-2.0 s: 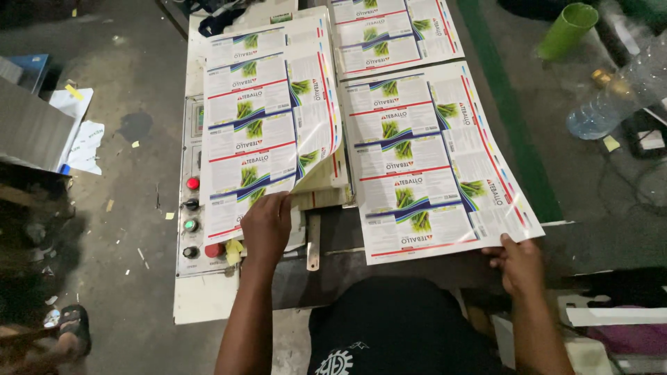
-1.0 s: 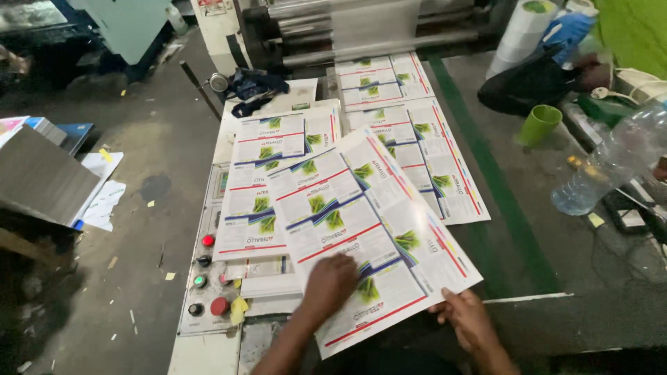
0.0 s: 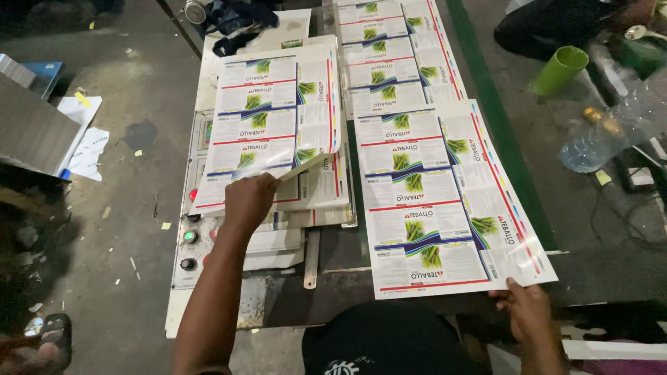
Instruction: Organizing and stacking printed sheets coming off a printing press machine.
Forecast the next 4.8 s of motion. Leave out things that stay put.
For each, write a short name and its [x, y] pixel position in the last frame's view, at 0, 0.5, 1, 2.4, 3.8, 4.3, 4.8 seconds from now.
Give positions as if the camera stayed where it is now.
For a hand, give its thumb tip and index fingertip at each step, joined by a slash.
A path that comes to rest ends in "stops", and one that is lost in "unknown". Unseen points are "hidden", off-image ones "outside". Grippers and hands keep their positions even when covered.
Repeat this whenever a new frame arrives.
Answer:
printed label sheet: [445, 200] [427, 171] [403, 32] [403, 32] [403, 32] hidden hidden
printed label sheet: [271, 130] [271, 134] [314, 166] [447, 198] [386, 57] stops
printed label sheet: hidden hidden [233, 118] [278, 136] [391, 196] [416, 201] [436, 205]
left hand: [275, 182]/[270, 188] [285, 208]/[282, 208] [350, 242]/[356, 224] [282, 213]/[281, 213] [343, 242]/[346, 234] [289, 212]/[289, 213] [274, 201]/[278, 198]
right hand: [509, 280]/[507, 275] [486, 235]/[483, 233] [420, 250]/[415, 239] [498, 277]/[499, 273] [454, 258]/[449, 252] unknown

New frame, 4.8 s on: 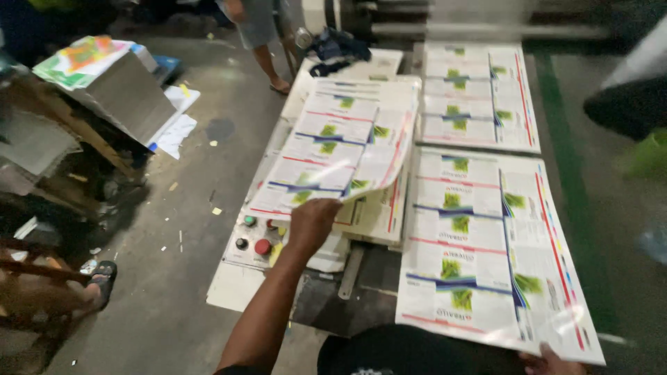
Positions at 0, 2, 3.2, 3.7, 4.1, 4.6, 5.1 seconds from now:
printed label sheet: [490, 250] [479, 115] [479, 115] hidden hidden hidden hidden
printed label sheet: [339, 151] [496, 254] [486, 90] stops
printed label sheet: hidden [343, 154] [371, 204] [449, 229] [468, 236] [492, 245] [489, 192]
printed label sheet: hidden hidden [329, 148] [329, 148] [329, 148] [357, 146] [368, 142]
left hand: [336, 209]/[339, 207] [345, 222]/[345, 220] [412, 284]/[414, 273] [379, 237]/[381, 229] [339, 230]/[341, 211] [340, 207]/[344, 203] [349, 194]/[339, 196]
right hand: [540, 353]/[539, 339] [568, 331]/[571, 317] [458, 290]/[456, 280] unknown

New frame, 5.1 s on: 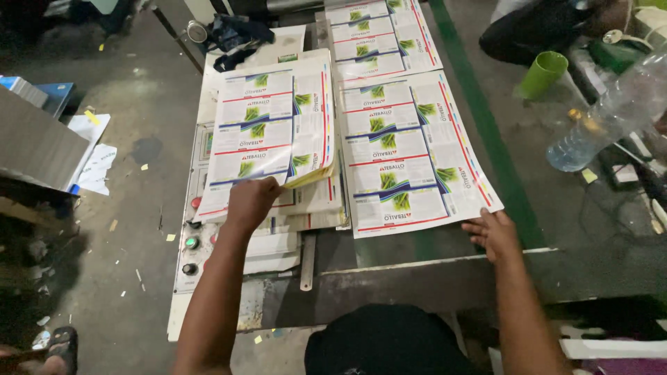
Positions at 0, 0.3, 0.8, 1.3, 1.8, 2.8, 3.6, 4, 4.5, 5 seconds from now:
printed label sheet: [414, 154] [370, 50] [370, 50] [370, 50] [370, 50] [370, 50] hidden hidden hidden hidden
printed label sheet: [271, 135] [251, 131] [303, 187] [411, 191] [416, 193] [390, 53] stops
printed label sheet: hidden hidden [199, 118] [199, 118] [261, 136] [315, 157] [446, 189] [435, 191] [417, 160] [390, 72]
printed label sheet: hidden hidden hidden hidden hidden hidden [294, 160] [279, 156] [270, 170] [306, 174]
left hand: [283, 189]/[274, 193] [285, 194]/[288, 189] [347, 252]/[349, 238] [284, 219]/[284, 207] [280, 211]/[281, 206] [311, 218]/[315, 208] [305, 250]/[305, 229] [275, 217]/[269, 221] [272, 224]/[270, 224] [355, 252]/[356, 244]
right hand: [482, 209]/[477, 206] [441, 241]/[439, 234] [398, 237]/[396, 228] [496, 278]/[494, 272] [481, 270]/[478, 265] [385, 248]/[378, 232] [500, 269]/[501, 260] [486, 273]/[485, 266] [467, 222]/[462, 220] [396, 251]/[392, 242]

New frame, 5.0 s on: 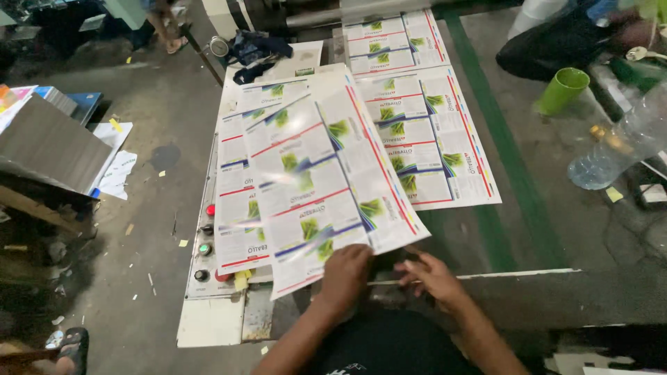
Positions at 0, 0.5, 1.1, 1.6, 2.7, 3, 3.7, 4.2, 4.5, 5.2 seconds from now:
printed label sheet: [331, 187] [422, 202] [455, 206] [439, 188] [403, 46] [403, 46] [403, 46] [403, 46] [403, 46] hidden
printed label sheet: [242, 193] [278, 183] [283, 177] [291, 178] [310, 197] [358, 192] [449, 200] [432, 160] [428, 117] [428, 117]
printed label sheet: hidden hidden hidden hidden [272, 104] [272, 104] [288, 149] [293, 165] [324, 200] [417, 199]
left hand: [369, 263]/[370, 256] [327, 257]/[318, 235] [303, 223]/[299, 222] [308, 225]/[304, 224] [352, 254]/[350, 247] [378, 263]/[377, 249] [299, 214]/[304, 215] [310, 222]/[310, 220] [369, 270]/[369, 260] [317, 224]/[311, 197]
right hand: [410, 264]/[405, 255] [493, 264]/[494, 256] [517, 289]/[520, 279] [490, 251]/[489, 248] [398, 247]/[396, 235] [426, 257]/[421, 252] [504, 283]/[500, 279] [480, 223]/[476, 220] [434, 261]/[430, 249] [490, 267]/[486, 262]

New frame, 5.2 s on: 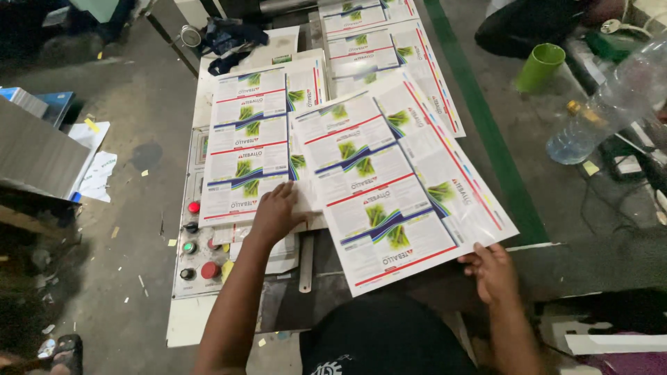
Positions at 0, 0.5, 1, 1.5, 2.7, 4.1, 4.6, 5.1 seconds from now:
printed label sheet: [401, 182] [439, 193] [420, 167] [367, 42] [367, 42] [367, 42] hidden hidden
printed label sheet: [261, 144] [273, 139] [278, 154] [317, 193] [440, 195] [379, 62] stops
printed label sheet: hidden hidden hidden [250, 106] [268, 132] [349, 204] [427, 190] [435, 194]
printed label sheet: hidden hidden hidden hidden hidden [255, 140] [255, 140] [272, 137]
left hand: [304, 214]/[296, 188] [288, 198]/[291, 197] [294, 209]/[298, 205] [379, 258]/[377, 253] [281, 183]/[281, 187] [363, 236]/[361, 229] [306, 211]/[297, 198] [288, 205]/[289, 205]
right hand: [476, 245]/[472, 240] [508, 267]/[506, 258] [478, 236]/[474, 232] [411, 252]/[405, 243] [510, 268]/[506, 261] [434, 248]/[428, 248] [499, 255]/[496, 249] [508, 268]/[505, 262]

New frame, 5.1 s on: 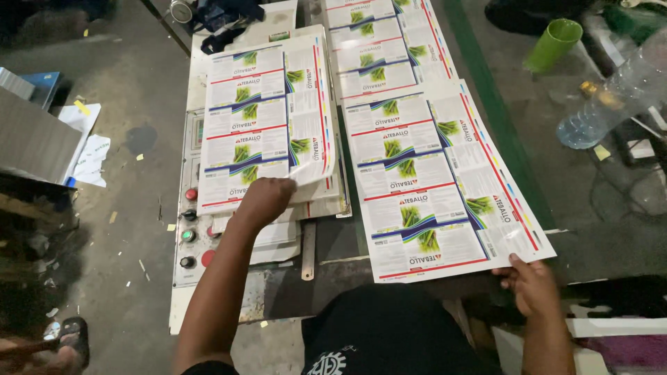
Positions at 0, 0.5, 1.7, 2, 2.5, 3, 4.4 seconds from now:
printed label sheet: [440, 182] [420, 155] [400, 62] [400, 62] [400, 62] [400, 62] hidden
printed label sheet: [269, 125] [263, 127] [299, 132] [337, 174] [432, 170] [411, 130] [388, 43]
printed label sheet: hidden hidden [226, 131] [226, 131] [264, 128] [261, 128] [429, 182]
left hand: [287, 195]/[288, 194] [280, 174]/[271, 179] [334, 192]/[335, 187] [389, 242]/[382, 224] [294, 206]/[292, 190] [289, 188]/[287, 188] [302, 205]/[297, 194]
right hand: [511, 256]/[508, 250] [481, 215]/[476, 210] [398, 219]/[391, 203] [410, 223]/[403, 219] [500, 234]/[497, 231] [470, 184]/[469, 179] [509, 243]/[505, 237]

